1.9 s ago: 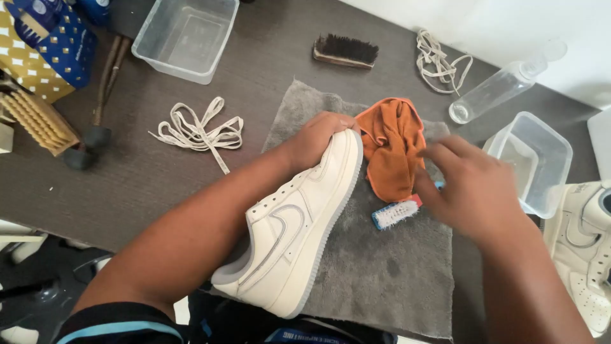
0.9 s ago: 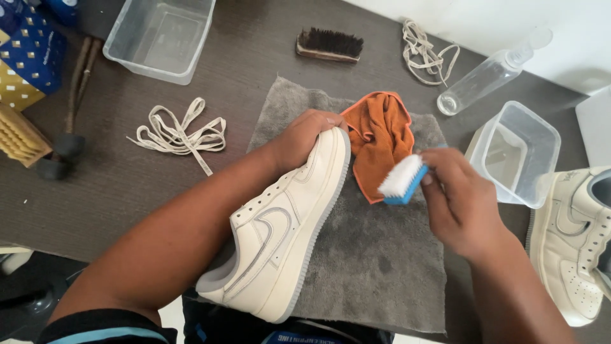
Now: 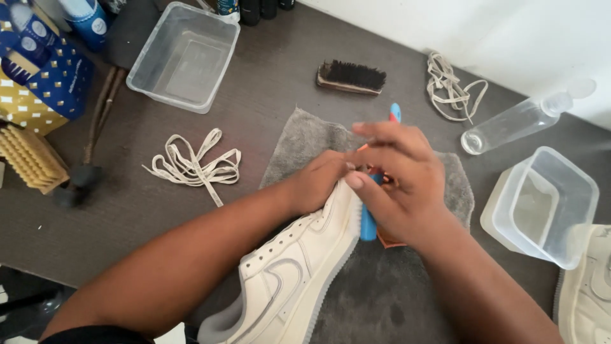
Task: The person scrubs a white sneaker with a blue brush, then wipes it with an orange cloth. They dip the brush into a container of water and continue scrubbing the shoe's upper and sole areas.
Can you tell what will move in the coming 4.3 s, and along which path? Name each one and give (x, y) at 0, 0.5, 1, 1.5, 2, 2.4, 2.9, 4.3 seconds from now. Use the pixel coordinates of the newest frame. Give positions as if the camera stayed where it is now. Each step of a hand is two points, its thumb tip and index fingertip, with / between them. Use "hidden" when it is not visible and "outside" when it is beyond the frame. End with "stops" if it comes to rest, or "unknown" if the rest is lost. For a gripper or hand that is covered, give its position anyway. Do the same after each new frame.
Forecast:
white sneaker: (296, 272) (308, 259) (308, 255) (315, 239) (316, 236) (321, 231) stops
blue and red scrub brush: (375, 182) (379, 153) (368, 161) (372, 143) (377, 156) (374, 142) (377, 154) (375, 147)
left hand: (353, 164)/(353, 184) (354, 166)/(362, 185) (360, 195)/(371, 175) (333, 148)/(380, 166) (351, 154)/(377, 162) (346, 152)/(379, 161) (366, 162)/(386, 150) (363, 166)/(367, 124)
right hand: (351, 172)/(349, 161) (372, 157)/(353, 113) (359, 191)/(325, 153) (368, 144)/(342, 116) (374, 171)/(331, 146) (373, 137)/(342, 125) (374, 168)/(329, 162) (377, 144)/(337, 132)

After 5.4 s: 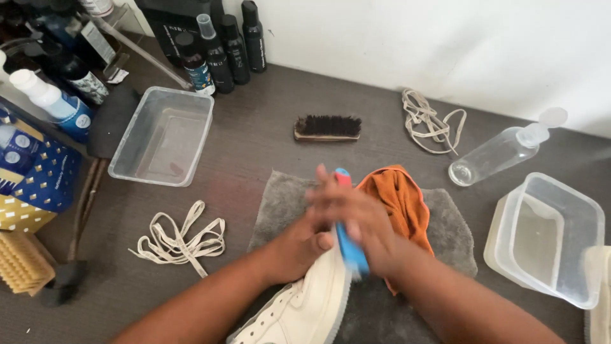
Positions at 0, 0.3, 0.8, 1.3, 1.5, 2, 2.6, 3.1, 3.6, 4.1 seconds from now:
blue and red scrub brush: (347, 227) (350, 231) (346, 237) (341, 206) (351, 241) (348, 223) (347, 219) (348, 219) (348, 244) (343, 208)
left hand: (328, 230)/(332, 197) (338, 239)/(349, 212) (329, 245)/(354, 228) (329, 232)/(351, 191) (328, 242)/(331, 183) (328, 234)/(353, 199) (323, 225)/(351, 208) (322, 233)/(363, 210) (323, 241)/(361, 221) (319, 233)/(354, 225)
right hand: (350, 231)/(313, 221) (352, 233)/(316, 226) (350, 240)/(312, 222) (348, 208)/(312, 201) (348, 212)/(314, 204) (348, 223)/(316, 210) (349, 219)/(317, 205) (355, 220)/(319, 212) (355, 247)/(318, 222) (346, 208)/(318, 204)

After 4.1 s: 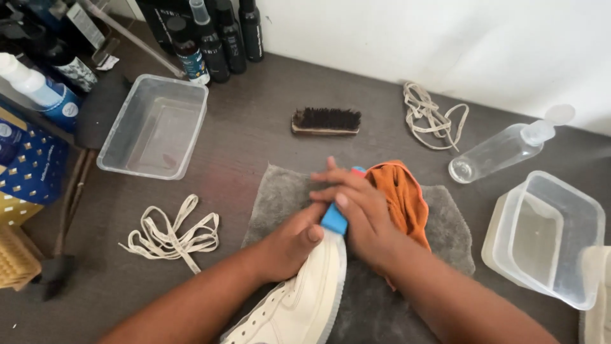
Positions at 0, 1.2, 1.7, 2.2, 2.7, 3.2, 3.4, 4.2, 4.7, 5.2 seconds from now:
blue and red scrub brush: (341, 205) (340, 204) (342, 230) (344, 219) (338, 209) (340, 234) (343, 212) (343, 212) (349, 242) (345, 216)
left hand: (315, 232)/(352, 221) (330, 228)/(349, 227) (304, 222)/(350, 209) (310, 220)/(353, 219) (311, 219)/(347, 206) (311, 227)/(347, 214) (308, 223)/(347, 209) (308, 225)/(356, 204) (308, 230)/(330, 183) (303, 223)/(338, 180)
right hand: (344, 206)/(315, 200) (342, 203)/(310, 203) (340, 236)/(303, 224) (341, 218)/(308, 214) (347, 204)/(309, 210) (342, 240)/(303, 221) (343, 210)/(310, 200) (349, 211)/(312, 200) (354, 244)/(313, 224) (344, 209)/(314, 196)

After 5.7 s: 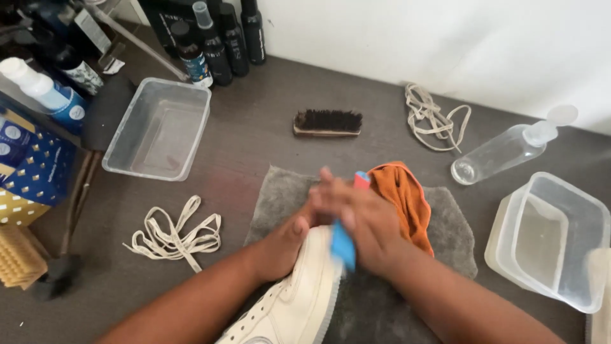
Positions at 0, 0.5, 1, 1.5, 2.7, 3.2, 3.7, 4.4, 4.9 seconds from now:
white sneaker: (294, 298) (285, 307) (299, 299) (296, 300) (299, 300) (297, 305) (303, 300) (294, 305) (286, 310)
blue and red scrub brush: (348, 225) (345, 247) (342, 213) (341, 214) (342, 213) (342, 244) (337, 218) (343, 229) (338, 244)
left hand: (301, 225)/(337, 184) (298, 225)/(330, 184) (295, 212)/(347, 187) (301, 222)/(340, 195) (303, 225)/(345, 196) (302, 223)/(343, 184) (302, 226)/(340, 199) (307, 246)/(336, 214) (300, 230)/(343, 195)
right hand: (344, 222)/(315, 206) (340, 246)/(309, 230) (339, 204)/(311, 203) (339, 211)/(308, 202) (350, 215)/(311, 199) (350, 243)/(304, 221) (340, 213)/(309, 202) (341, 229)/(307, 219) (337, 239)/(309, 211)

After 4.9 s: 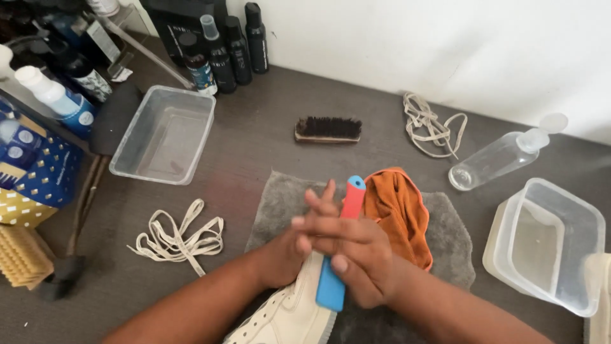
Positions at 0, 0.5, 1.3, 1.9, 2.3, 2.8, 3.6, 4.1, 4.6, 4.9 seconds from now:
blue and red scrub brush: (341, 246) (345, 217) (342, 215) (346, 214) (345, 250) (347, 214) (348, 225) (345, 263) (349, 233) (350, 239)
left hand: (305, 231)/(346, 198) (300, 227)/(346, 185) (293, 223)/(341, 190) (301, 225)/(338, 182) (308, 236)/(341, 214) (300, 226)/(330, 182) (294, 218)/(330, 181) (293, 213)/(337, 183) (287, 211)/(333, 178) (290, 214)/(333, 179)
right hand: (341, 240)/(313, 213) (345, 213)/(314, 205) (353, 217)/(313, 206) (350, 215)/(318, 198) (349, 242)/(317, 213) (346, 191)/(320, 184) (355, 229)/(327, 208) (346, 279)/(308, 251) (350, 229)/(318, 215) (349, 243)/(321, 224)

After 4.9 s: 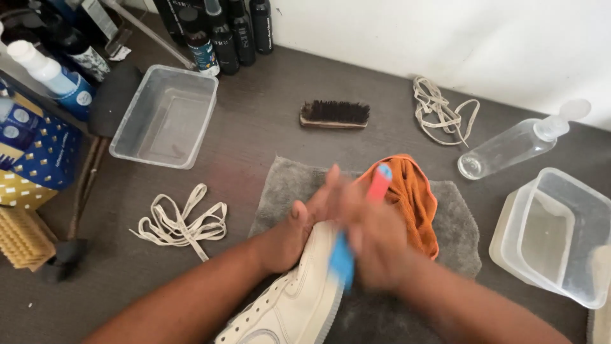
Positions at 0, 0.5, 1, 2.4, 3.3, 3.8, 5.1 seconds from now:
white sneaker: (293, 292) (294, 290) (291, 292) (291, 289) (289, 287) (278, 310) (295, 290)
blue and red scrub brush: (358, 227) (355, 198) (356, 230) (360, 285) (339, 288) stops
orange cloth: (406, 202) (406, 202) (406, 202) (406, 202) (375, 195) (294, 278) (360, 216)
left hand: (295, 201)/(339, 164) (293, 198)/(340, 162) (295, 203)/(337, 168) (292, 196)/(331, 160) (301, 191)/(332, 162) (308, 197)/(342, 168) (328, 206)/(328, 162)
right hand: (357, 231)/(327, 211) (358, 208)/(328, 195) (350, 239)/(315, 226) (344, 316)/(357, 303) (384, 217)/(376, 183) (329, 293)/(341, 291) (360, 188)/(354, 190)

